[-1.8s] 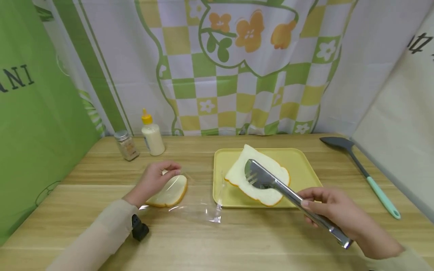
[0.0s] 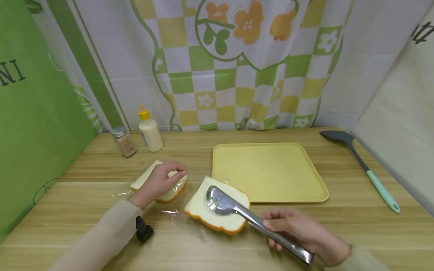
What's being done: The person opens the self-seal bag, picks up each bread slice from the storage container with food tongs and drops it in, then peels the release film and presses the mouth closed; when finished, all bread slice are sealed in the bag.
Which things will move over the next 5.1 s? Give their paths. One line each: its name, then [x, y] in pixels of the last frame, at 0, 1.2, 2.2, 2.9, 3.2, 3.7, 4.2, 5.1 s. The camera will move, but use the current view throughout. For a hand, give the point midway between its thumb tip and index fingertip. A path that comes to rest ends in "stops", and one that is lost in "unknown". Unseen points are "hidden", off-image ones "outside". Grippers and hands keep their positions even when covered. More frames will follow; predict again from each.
metal food tongs: [256, 221] [245, 208] [225, 193] [212, 191] [203, 186] [197, 184] [195, 185] [195, 190]
bread slice with orange crust: [218, 205] [208, 192] [192, 182] [184, 180] [180, 177] [172, 173] [174, 176] [170, 181]
bread slice with orange crust: [160, 181] [162, 182] [150, 179] [153, 180] [153, 179] [178, 191] [173, 193] hidden
left hand: [190, 173] [190, 168] [190, 163] [196, 161] [194, 161] [192, 160] [185, 160] [179, 164]
right hand: [263, 224] [250, 211] [231, 194] [216, 192] [208, 186] [201, 185] [203, 189] [203, 193]

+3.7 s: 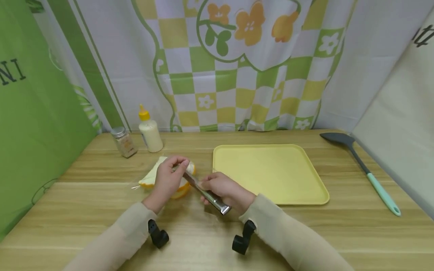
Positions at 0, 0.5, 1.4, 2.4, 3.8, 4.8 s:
metal food tongs: [197, 185] [196, 186] [195, 192] [211, 188] [220, 194] [286, 176]
bread slice with orange crust: [172, 174] [174, 178] [171, 181] [161, 183] stops
bread slice with orange crust: [178, 192] [173, 195] hidden [165, 201] [164, 201] hidden
left hand: [192, 161] [185, 161] [179, 165] [167, 159] [163, 156] [159, 157]
right hand: [201, 186] [203, 190] [203, 195] [218, 191] [229, 196] [292, 179]

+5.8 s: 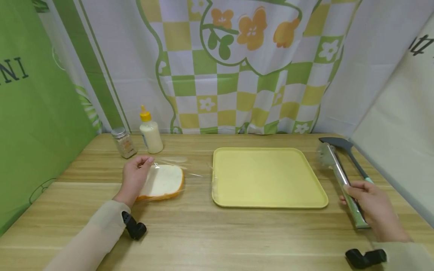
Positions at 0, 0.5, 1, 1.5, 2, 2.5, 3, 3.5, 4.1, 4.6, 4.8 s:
bread slice with orange crust: [161, 181] [161, 181] [161, 181] [161, 181] [161, 181] [161, 181] [161, 181] [161, 181] [161, 181] [150, 183] [150, 183]
left hand: [157, 158] [157, 158] [158, 159] [159, 160] [160, 146] [203, 147] [207, 163] [207, 162] [209, 167] stops
right hand: [341, 185] [346, 183] [343, 183] [342, 182] [340, 177] [317, 169] [283, 167] [223, 153] [220, 166] [216, 170] [216, 170]

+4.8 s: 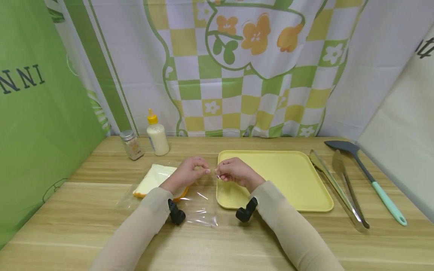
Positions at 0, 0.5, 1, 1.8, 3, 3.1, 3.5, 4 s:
thin clear release film strip: hidden hidden hidden hidden hidden [219, 176] [226, 179] [231, 187]
right hand: [220, 172] [218, 169] [219, 172] [218, 171] [224, 174] [226, 174] [240, 179] [250, 185]

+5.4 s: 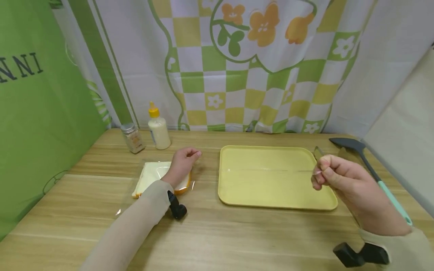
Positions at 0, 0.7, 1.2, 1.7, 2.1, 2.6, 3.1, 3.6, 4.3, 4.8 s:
bread slice with orange crust: [159, 178] [158, 178] [158, 178] [163, 174] [174, 163] [183, 156] [202, 157] [212, 168] [234, 186] [248, 189]
bread slice with orange crust: hidden hidden hidden hidden hidden hidden [182, 140] [193, 149] [210, 175] [225, 181]
clear self-seal bag: [170, 185] [169, 185] [170, 185] [171, 177] [172, 159] [182, 146] [205, 143] [220, 154] [241, 168] [248, 172]
thin clear release film strip: [275, 171] [292, 211] [288, 214] stops
left hand: [204, 154] [204, 153] [204, 153] [199, 140] [185, 111] [181, 93] [198, 85] [212, 89] [205, 109] [200, 133]
right hand: [321, 174] [320, 213] [322, 201] [305, 184] [292, 183] [288, 183] [277, 162] [289, 141] [310, 135] [306, 134]

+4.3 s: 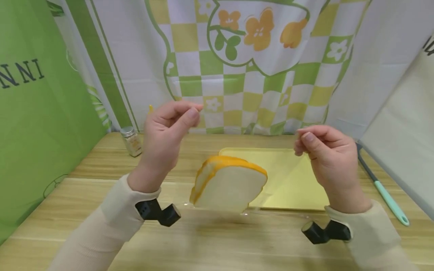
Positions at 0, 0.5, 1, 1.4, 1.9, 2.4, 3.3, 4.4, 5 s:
bread slice with orange crust: [231, 187] [245, 190] [243, 196] [244, 197] [241, 198] [239, 200] [239, 199] [241, 201] [238, 203]
bread slice with orange crust: [207, 176] [222, 182] [219, 188] [220, 189] [218, 190] stops
clear self-seal bag: [237, 169] [245, 172] [243, 179] [244, 179] [241, 180] [239, 180] [239, 180] [239, 183] [236, 185]
left hand: [202, 111] [197, 135] [196, 147] [194, 148] [191, 146] [195, 146] [198, 147] [204, 148] [203, 146]
right hand: [304, 136] [300, 135] [303, 141] [305, 145] [302, 148] [297, 153] [296, 154] [232, 141] [213, 159]

